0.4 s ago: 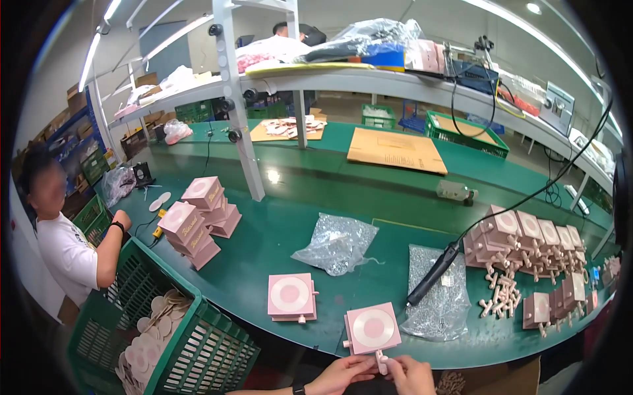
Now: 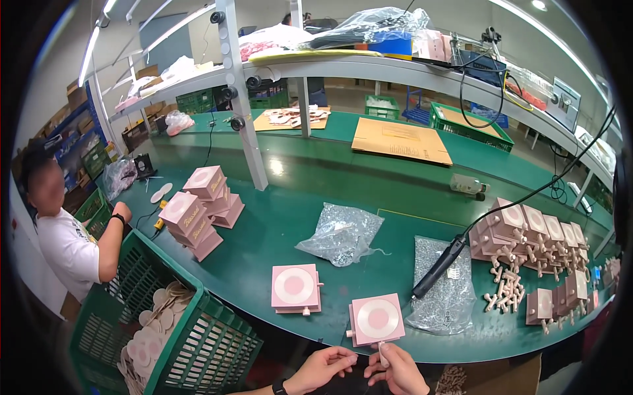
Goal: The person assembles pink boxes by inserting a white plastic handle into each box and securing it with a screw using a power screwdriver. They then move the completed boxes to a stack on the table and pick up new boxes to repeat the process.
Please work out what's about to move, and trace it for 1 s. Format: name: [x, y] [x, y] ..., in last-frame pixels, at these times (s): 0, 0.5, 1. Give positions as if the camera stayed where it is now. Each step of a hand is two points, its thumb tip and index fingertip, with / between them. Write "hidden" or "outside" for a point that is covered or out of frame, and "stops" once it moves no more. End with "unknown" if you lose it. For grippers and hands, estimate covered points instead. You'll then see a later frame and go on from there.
pink box with white handle: [377, 319] [401, 331] [534, 317]
left hand: [351, 360]/[355, 358] outside [357, 327]/[357, 325]
right hand: [386, 343]/[377, 354] [409, 359]/[401, 363] [538, 340]/[528, 348]

